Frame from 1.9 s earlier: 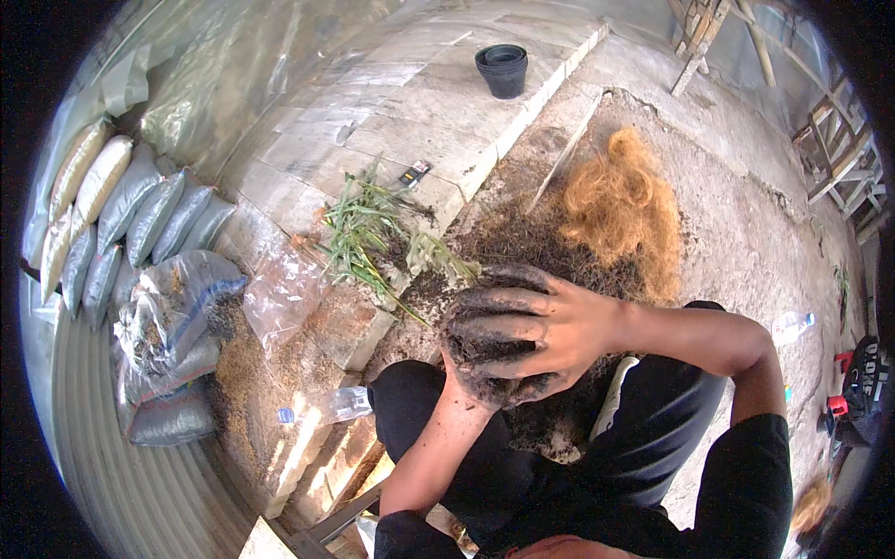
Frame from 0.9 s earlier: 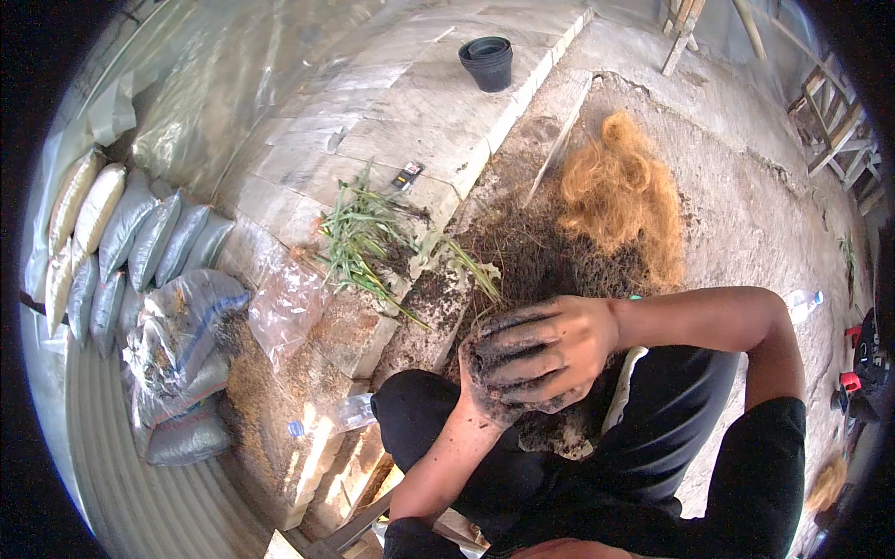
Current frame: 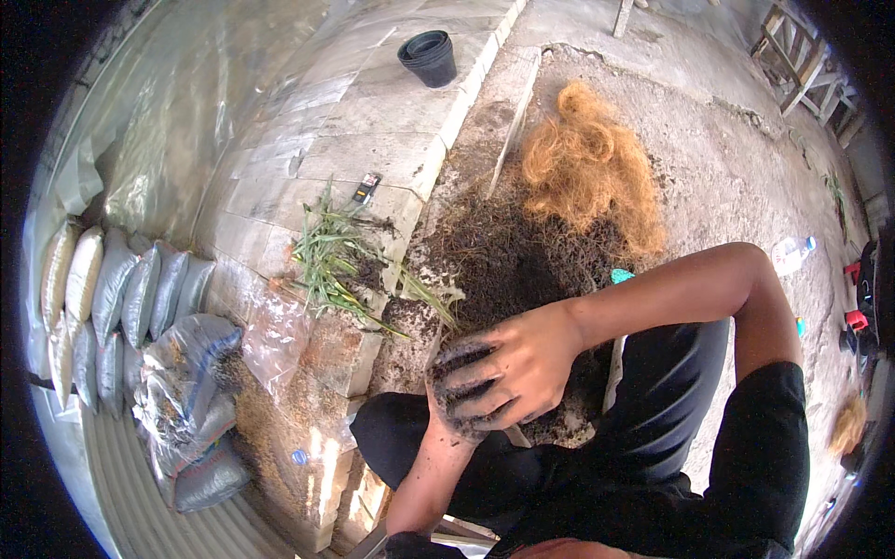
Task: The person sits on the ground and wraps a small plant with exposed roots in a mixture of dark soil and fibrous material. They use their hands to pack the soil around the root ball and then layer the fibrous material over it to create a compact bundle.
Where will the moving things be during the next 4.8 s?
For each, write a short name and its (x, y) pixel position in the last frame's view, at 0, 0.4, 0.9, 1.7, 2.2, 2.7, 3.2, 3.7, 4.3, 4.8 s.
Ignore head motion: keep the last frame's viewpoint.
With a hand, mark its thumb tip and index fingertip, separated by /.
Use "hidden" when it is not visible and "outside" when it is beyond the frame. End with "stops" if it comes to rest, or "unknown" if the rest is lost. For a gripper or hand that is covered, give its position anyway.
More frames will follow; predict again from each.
leafy plant with soil root ball: (470, 380) (452, 371) (436, 395) (408, 399) (417, 398) (375, 360) (391, 311) (426, 304) (463, 312) (483, 328)
clump of coconut fiber: hidden hidden hidden (604, 149) (593, 131) (528, 236) (495, 299) (504, 261) (517, 261) (519, 263)
left hand: (449, 352)/(476, 335) (436, 345)/(459, 326) (469, 383)/(461, 367) (443, 390)/(426, 373) (426, 384)/(432, 360) (327, 364)/(358, 323) (322, 329)/(365, 284) (371, 312)/(413, 277) (414, 321)/(451, 284) (422, 306)/(470, 285)
right hand: (527, 413)/(485, 423) (508, 402)/(446, 385) (616, 148)/(627, 151) (625, 129)/(627, 131) (638, 107)/(624, 109) (566, 184)/(545, 195) (532, 260)/(529, 243) (548, 240)/(555, 221) (554, 262)/(523, 273) (559, 263)/(550, 258)

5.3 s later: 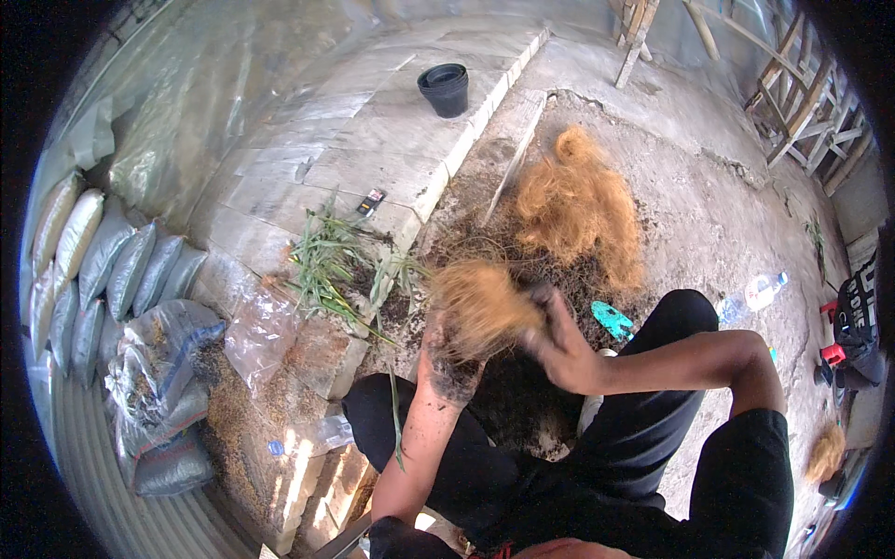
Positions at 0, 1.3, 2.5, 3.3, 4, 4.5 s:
leafy plant with soil root ball: (470, 319) (476, 330) (472, 327) (478, 323) (523, 247) (530, 246)
clump of coconut fiber: (481, 305) (486, 331) (481, 312) (492, 308) (560, 261) (562, 265)
left hand: (445, 302)/(469, 284) (430, 309)/(459, 296) (411, 328)/(404, 305) (474, 329)/(426, 309) (446, 319)/(428, 296) (518, 330)/(484, 305)
right hand: (525, 335)/(536, 277) (523, 326)/(508, 286) (538, 299)/(504, 306) (520, 318)/(488, 320) (583, 220)/(525, 230) (577, 222)/(529, 228)

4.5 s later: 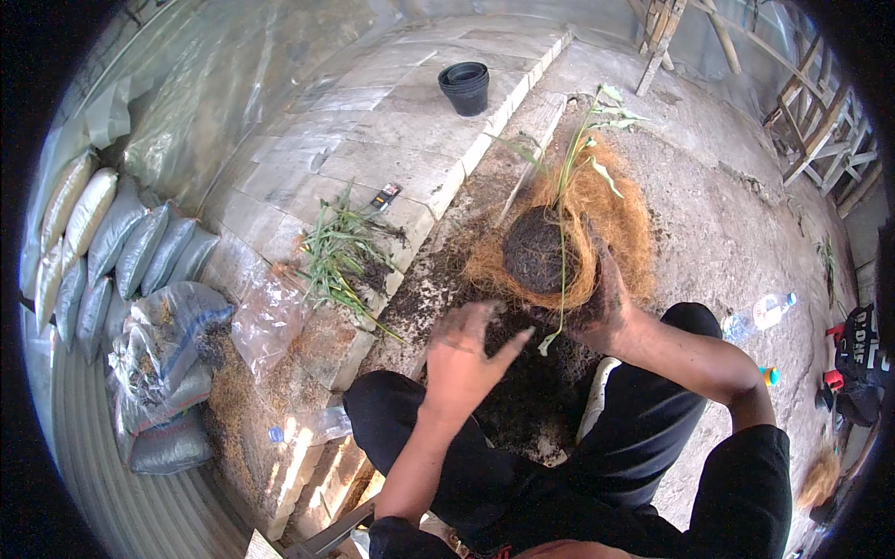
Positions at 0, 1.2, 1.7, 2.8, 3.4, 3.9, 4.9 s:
leafy plant with soil root ball: (543, 252) (501, 314) (525, 290) (489, 342) (464, 359) (505, 383) (516, 391)
clump of coconut fiber: (573, 273) (516, 328) (554, 298) (496, 321) (471, 352) (514, 378) (526, 388)
left hand: (525, 334)/(493, 307) (511, 236)/(489, 219) (471, 354)/(439, 329) (513, 356)/(482, 324) (434, 359)/(444, 323) (498, 393)/(488, 336) (498, 373)/(507, 354)
right hand: (591, 231)/(543, 234) (529, 303)/(501, 306) (567, 263)/(531, 269) (519, 350)/(522, 315) (523, 340)/(517, 297) (532, 371)/(519, 340) (517, 351)/(506, 335)

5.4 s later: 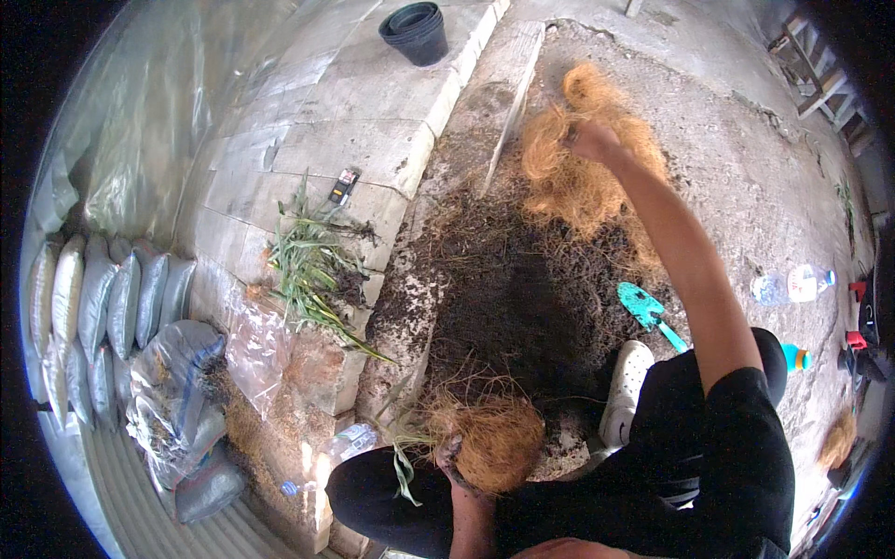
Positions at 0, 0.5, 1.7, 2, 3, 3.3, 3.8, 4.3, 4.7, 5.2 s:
leafy plant with soil root ball: (489, 442) (485, 443) (466, 438) (475, 425) (465, 434) (459, 439) (464, 430) (467, 424) (464, 425) (452, 432)
clump of coconut fiber: (495, 439) (490, 440) (472, 435) (480, 422) (470, 431) (462, 436) (468, 428) (470, 421) (466, 422) (454, 429)
left hand: (441, 442)/(482, 403) (445, 443)/(460, 421) (428, 433)/(451, 408) (437, 419)/(459, 397) (420, 436)/(448, 406) (415, 440)/(438, 413) (423, 426)/(447, 401) (438, 421)/(450, 400) (415, 424)/(442, 395) (430, 416)/(432, 389)
right hand: (560, 145)/(572, 138) (544, 172)/(553, 162) (656, 199)/(661, 188) (619, 165)/(633, 150) (682, 194)/(682, 194) (672, 191)/(682, 192) (660, 189)/(666, 189) (732, 210)/(734, 205) (650, 206)/(650, 168) (674, 189)/(671, 176)

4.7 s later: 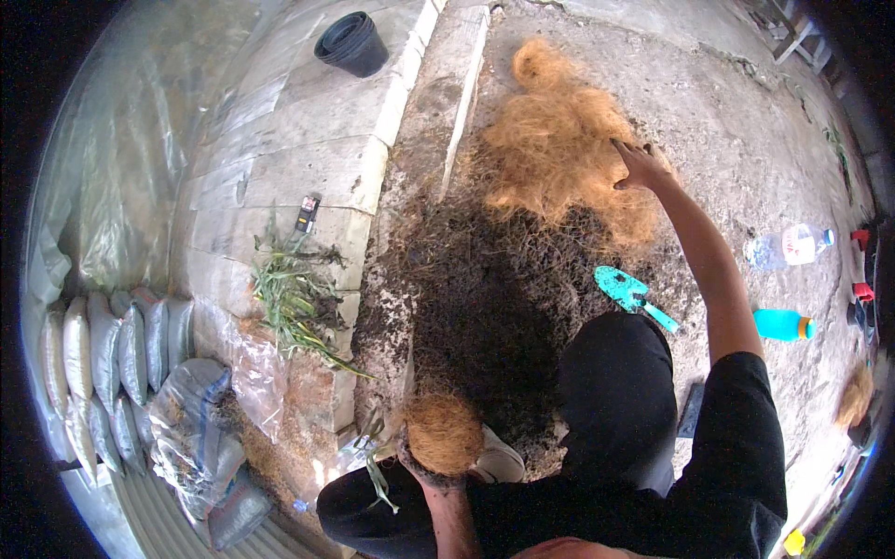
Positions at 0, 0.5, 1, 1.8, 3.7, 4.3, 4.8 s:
leafy plant with soil root ball: (442, 435) (431, 443) (441, 447) (468, 436) (484, 423) (532, 424) (515, 451)
clump of coconut fiber: (443, 432) (432, 440) (443, 444) (493, 445) hidden hidden hidden
clump of coconut fiber: (613, 151) (619, 141) (651, 28) (389, 442) (447, 387) (501, 383) (489, 406)
left hand: (394, 439)/(419, 407) (411, 428)/(404, 405) (392, 440)/(415, 412) (397, 434)/(420, 398) (373, 459)/(383, 421) (383, 420)/(393, 377) (403, 441)/(410, 387)
right hand: (622, 180)/(617, 140) (642, 160)/(638, 146) (685, 58)/(691, 43) (504, 466)/(464, 450) (517, 421)/(487, 378) (520, 385)/(493, 379) (517, 405)/(499, 402)

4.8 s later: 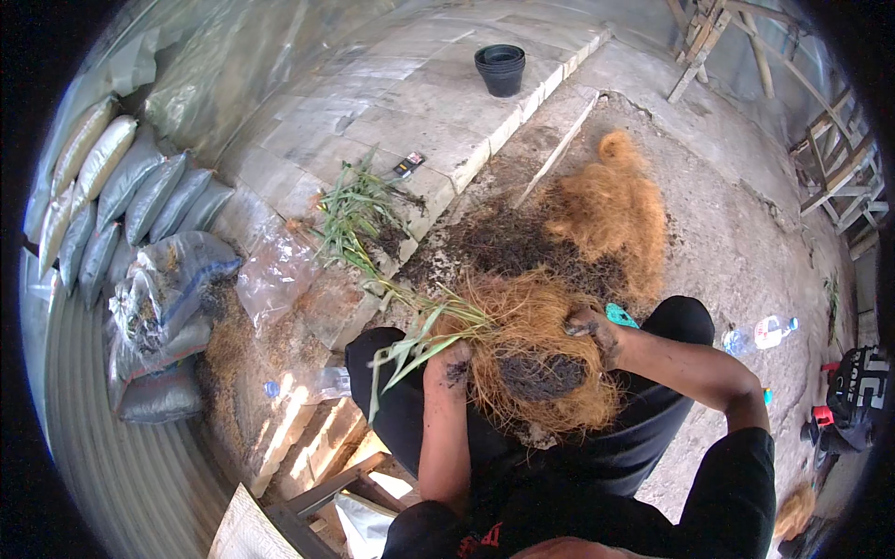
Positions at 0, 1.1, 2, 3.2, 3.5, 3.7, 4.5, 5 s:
leafy plant with soil root ball: (540, 372) (532, 341) (525, 339) (567, 320) (570, 331) (553, 337) (446, 319) (462, 313)
clump of coconut fiber: (534, 324) (538, 302) (540, 304) (540, 307) (548, 329) (540, 336) (503, 351) (521, 333)
left hand: (456, 329)/(463, 304) (474, 318)/(468, 305) (506, 350)/(463, 293) (393, 363)/(410, 328) (499, 351)/(492, 303) (529, 370)/(523, 299) (436, 306)/(461, 290) (430, 296)/(455, 280)
right hand: (563, 320)/(540, 327) (557, 294)/(531, 307) (553, 297)/(529, 307) (574, 263)/(542, 279) (568, 280)/(544, 293) (559, 288)/(528, 303) (563, 285)/(531, 290) (589, 341)/(579, 331)

